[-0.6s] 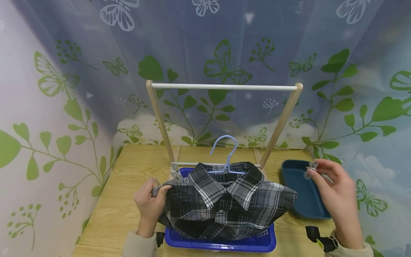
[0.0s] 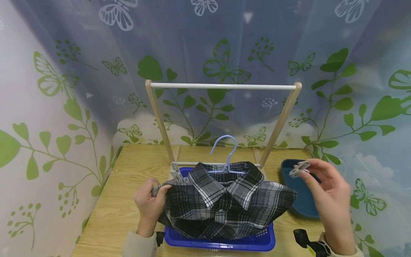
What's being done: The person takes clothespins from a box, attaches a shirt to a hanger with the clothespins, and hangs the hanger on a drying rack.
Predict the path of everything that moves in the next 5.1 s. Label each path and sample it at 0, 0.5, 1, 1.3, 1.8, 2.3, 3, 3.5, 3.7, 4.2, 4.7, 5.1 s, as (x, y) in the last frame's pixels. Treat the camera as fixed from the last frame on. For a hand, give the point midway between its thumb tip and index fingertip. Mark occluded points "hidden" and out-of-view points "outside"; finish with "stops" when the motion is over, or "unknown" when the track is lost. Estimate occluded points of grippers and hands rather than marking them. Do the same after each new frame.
grey clothespin: (299, 169) (289, 171) (283, 175) (281, 176) (278, 178) (277, 178) (277, 178) (276, 177) stops
right hand: (299, 165) (290, 168) (285, 170) (282, 171) (279, 173) (278, 172) (278, 172) (278, 171) (277, 171) (277, 169) (276, 170) (280, 173)

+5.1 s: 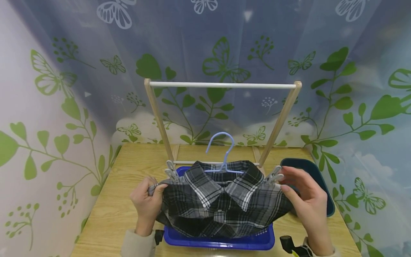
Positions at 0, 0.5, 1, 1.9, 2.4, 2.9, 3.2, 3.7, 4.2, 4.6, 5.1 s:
black and grey plaid shirt: (222, 204) (221, 204) (221, 203) (224, 201) (223, 199) (225, 195) stops
light blue plastic hanger: (225, 161) (222, 161) (228, 162) (231, 158) (232, 156) (241, 151) (242, 151) (246, 151) stops
grey clothespin: (275, 176) (273, 175) (278, 177) (282, 172) (285, 170) (294, 169) (296, 170) stops
grey clothespin: (171, 170) (170, 170) (175, 170) (179, 168) (178, 164) (184, 156) (185, 155) (189, 153) stops
left hand: (162, 186) (160, 185) (163, 185) (167, 181) (159, 174) (149, 175) (155, 178) (168, 183) (172, 191) (174, 195) (175, 196)
right hand: (279, 174) (273, 183) (280, 186) (284, 180) unknown

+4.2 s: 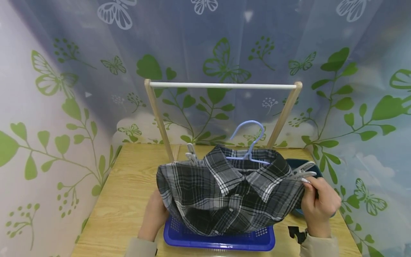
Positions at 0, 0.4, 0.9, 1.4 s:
blue plastic basket: (220, 239) (220, 239) (221, 240) (201, 238)
left hand: (172, 191) (175, 194) (175, 196) (162, 198)

